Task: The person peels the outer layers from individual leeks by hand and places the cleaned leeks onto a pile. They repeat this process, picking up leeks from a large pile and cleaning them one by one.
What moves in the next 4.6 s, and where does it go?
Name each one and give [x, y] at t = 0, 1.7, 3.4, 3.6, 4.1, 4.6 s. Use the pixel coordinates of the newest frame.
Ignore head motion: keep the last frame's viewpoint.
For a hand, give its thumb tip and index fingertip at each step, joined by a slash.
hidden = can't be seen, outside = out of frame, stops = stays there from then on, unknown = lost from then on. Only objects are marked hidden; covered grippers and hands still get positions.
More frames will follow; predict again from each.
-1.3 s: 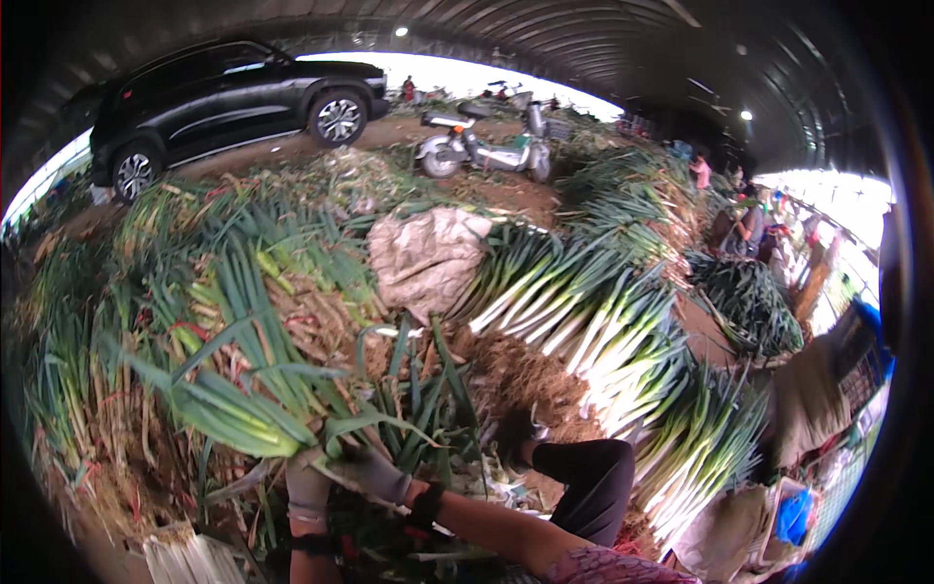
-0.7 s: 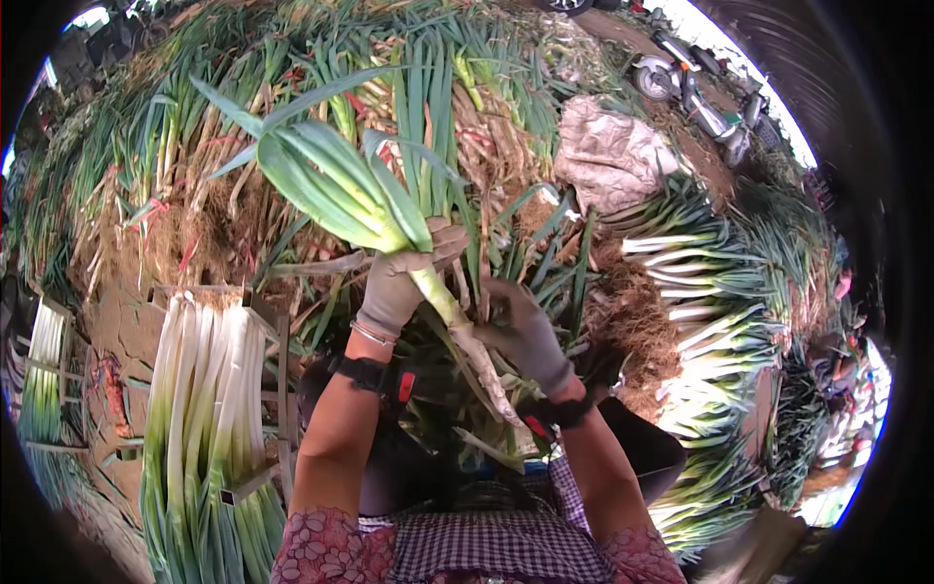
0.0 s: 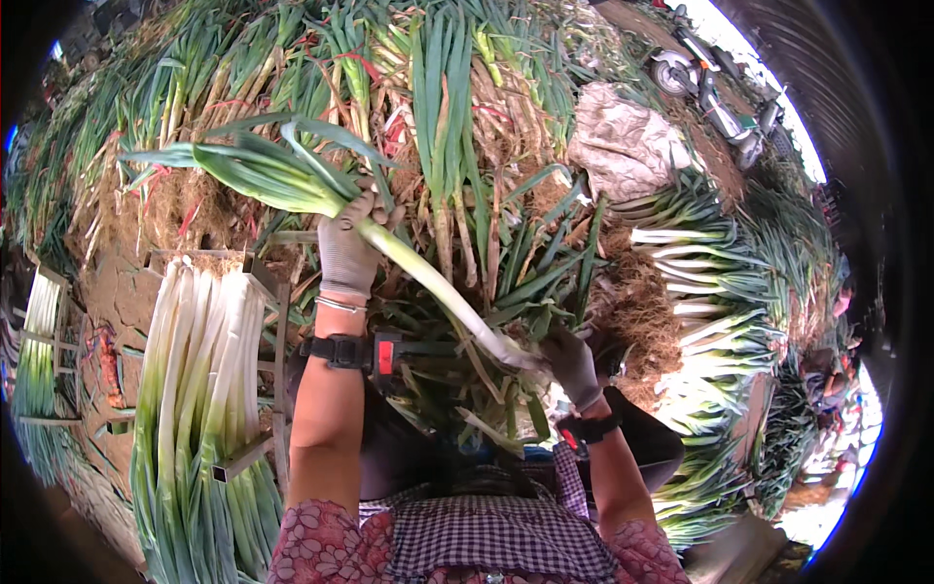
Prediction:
large leek with a curved white stalk: [374, 234] [337, 215] [362, 214] [362, 209] [413, 199] [447, 202]
left hand: [372, 196]/[376, 185] [308, 180]/[316, 183] [339, 208]/[350, 172] [320, 202]/[331, 166] [384, 203]/[379, 166] [411, 206]/[400, 160]
right hand: [539, 341]/[537, 330] [594, 338]/[592, 320] [652, 314]/[653, 313] [688, 329]/[680, 329] [514, 224]/[498, 216] [534, 227]/[524, 227]

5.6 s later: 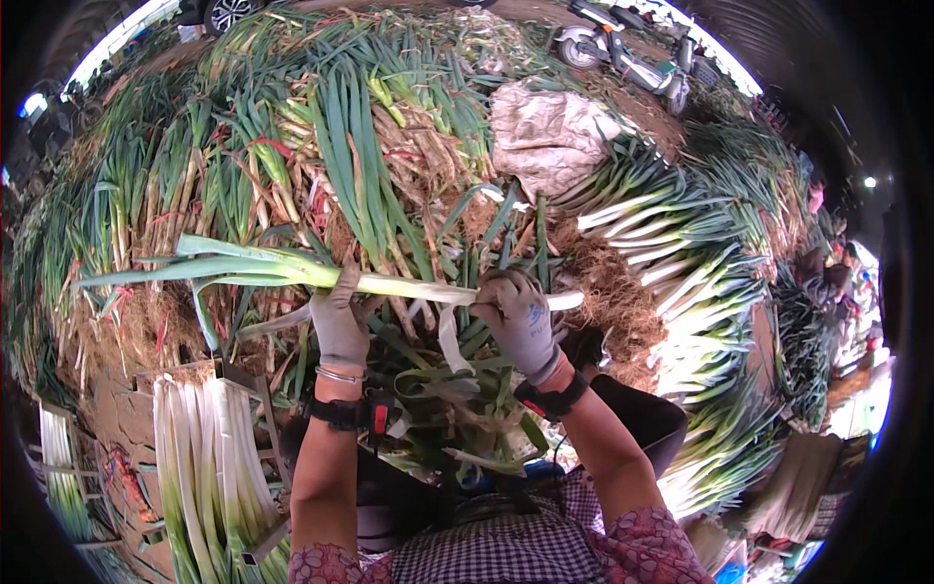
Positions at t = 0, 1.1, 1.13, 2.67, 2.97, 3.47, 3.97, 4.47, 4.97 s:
large leek with a curved white stalk: [358, 282] [382, 281] [394, 279] [496, 287] [609, 313] [722, 320] [725, 464] stops
left hand: [349, 265]/[350, 264] [360, 288]/[370, 274] [361, 282]/[373, 271] [408, 240]/[421, 234] [512, 229]/[523, 231] [763, 323]/[763, 309] [650, 326]/[650, 317] [589, 318]/[594, 319] [477, 306]/[485, 310]
right hand: [477, 305]/[488, 299] [488, 317]/[490, 296] [498, 312]/[504, 295] [636, 367]/[647, 341] [677, 413]/[687, 398] [690, 454]/[684, 437] [601, 499]/[598, 503] [593, 506]/[595, 510] [683, 445]/[679, 446]

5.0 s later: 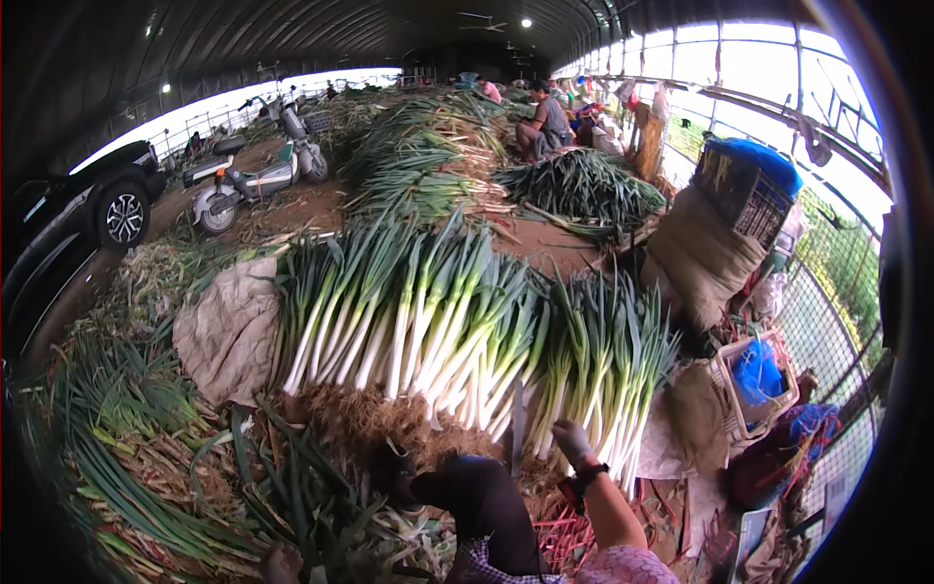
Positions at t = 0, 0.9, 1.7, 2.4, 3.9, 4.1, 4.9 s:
slender leek with green leaves: hidden hidden hidden [240, 551] [230, 580] [228, 583] outside
left hand: [274, 545]/[282, 542] [313, 583]/outside [311, 576]/[308, 572] [282, 556]/[283, 553] outside/[222, 574] outside/[218, 573] outside/[198, 583]
right hand: [551, 428]/[551, 429] [360, 537]/[347, 529] [347, 546]/[329, 540] [362, 559]/[348, 554] outside/[266, 579] outside/[238, 582] outside/[336, 583]

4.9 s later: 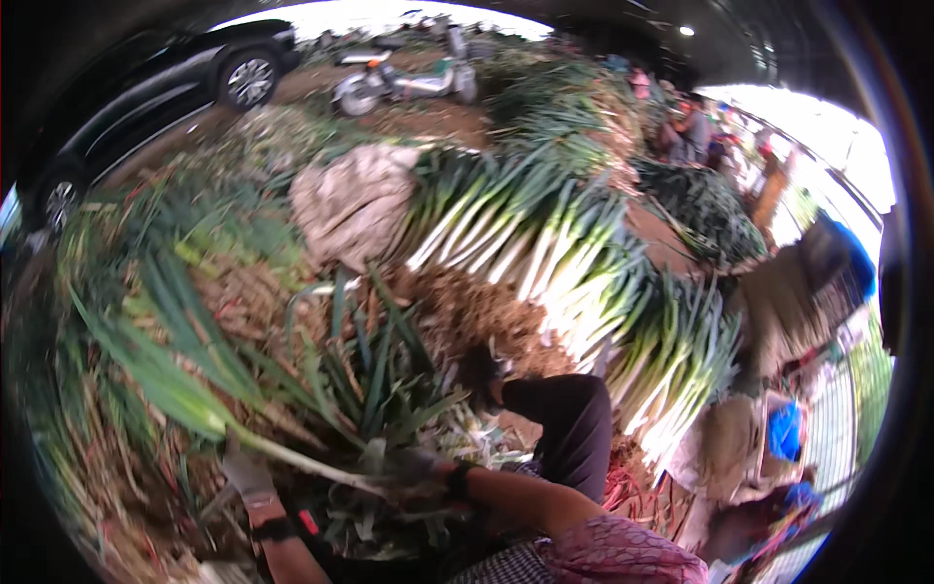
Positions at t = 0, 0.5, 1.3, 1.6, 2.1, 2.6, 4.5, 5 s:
slender leek with green leaves: [245, 435] [248, 426] [262, 439] [265, 442] [252, 445] [213, 464] [193, 491] [224, 464]
left hand: [227, 428]/[232, 424] [239, 427]/[236, 409] [250, 428]/[250, 416] [250, 429]/[255, 419] [214, 448]/[219, 436] [184, 457]/[178, 447] [188, 473]/[183, 476] [257, 422]/[245, 423]
right hand: [386, 474]/[383, 462] [328, 458]/[314, 431] [289, 458]/[278, 444] [333, 466]/[332, 460] [443, 464]/[445, 450] [360, 479]/[343, 452] [441, 521]/[434, 515] [355, 485]/[350, 477]

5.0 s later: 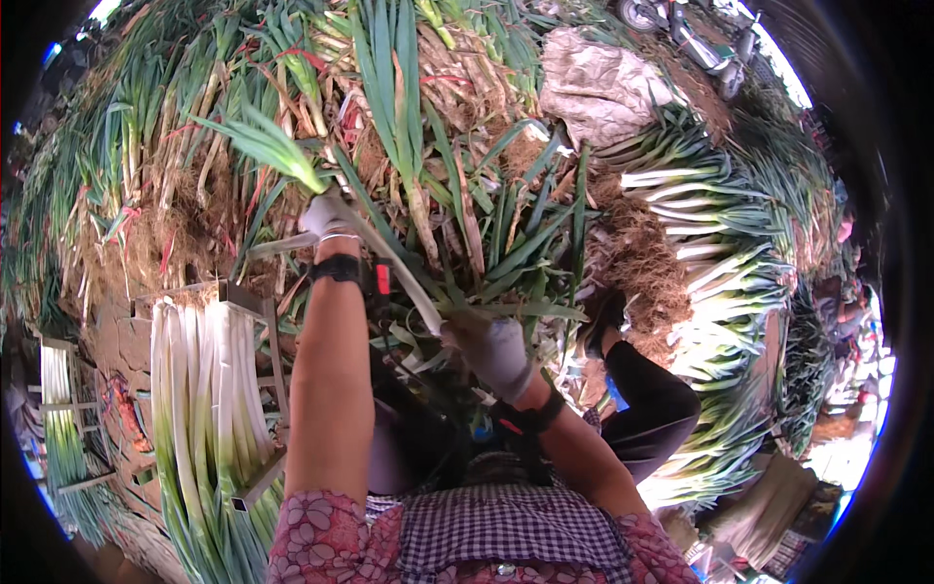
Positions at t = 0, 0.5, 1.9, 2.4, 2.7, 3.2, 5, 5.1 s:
slender leek with green leaves: [344, 213] [389, 213] [709, 473] hidden hidden hidden hidden hidden
thick leek with long blue-green leaves: [410, 178] [410, 178] [410, 178] [410, 178] [488, 182] [465, 130] [544, 276] [545, 266]
left hand: [399, 199]/[384, 191] [357, 202]/[343, 192] [691, 332]/[697, 321] [476, 271]/[478, 267] [435, 261]/[434, 259] [452, 230]/[447, 229] [425, 237]/[434, 230] [427, 227]/[446, 230]
right hand: [483, 328]/[483, 317] [455, 334]/[466, 293] [656, 478]/[656, 476] [668, 467]/[667, 462] [723, 396]/[726, 382] [519, 319]/[518, 303] [510, 244]/[498, 244] [504, 241]/[487, 238]

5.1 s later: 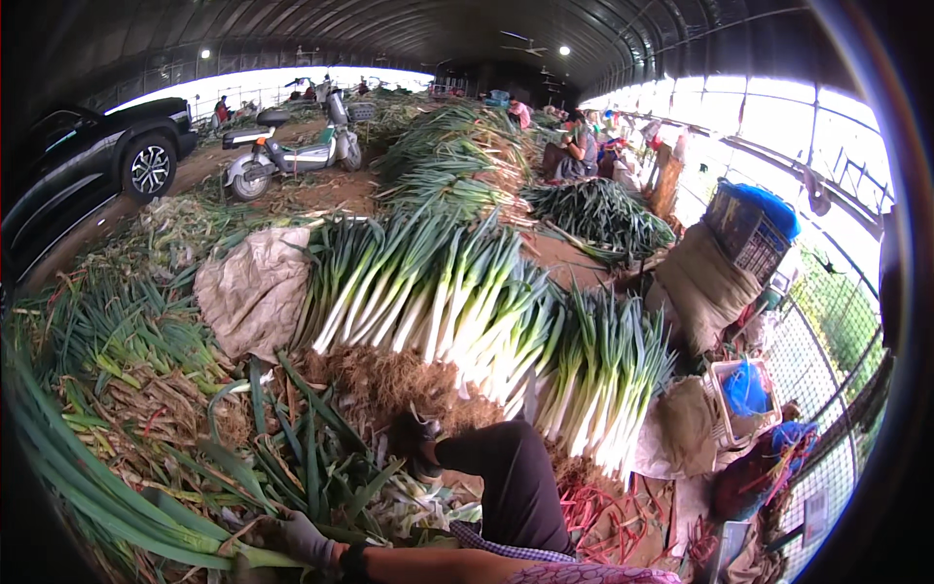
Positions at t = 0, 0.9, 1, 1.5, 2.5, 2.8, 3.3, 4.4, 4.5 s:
thick leek with long blue-green leaves: [233, 556] [201, 568] [209, 569] [204, 566] [186, 553] [190, 566] [206, 540] [181, 561] [173, 566]
left hand: [227, 550]/[236, 541] outside/[197, 580] outside/[199, 582] [268, 509]/[254, 501] [405, 437]/[389, 429] [193, 527]/[190, 523] [175, 541]/[171, 524] [161, 547]/[163, 536] [153, 561]/[154, 547]
right hand: [272, 507]/[261, 517] [272, 577]/[251, 551] outside/[257, 556] outside/[280, 575] outside/[327, 581] [375, 541]/[348, 515] [278, 569]/[256, 554] [356, 570]/[350, 557] [387, 551]/[379, 538]

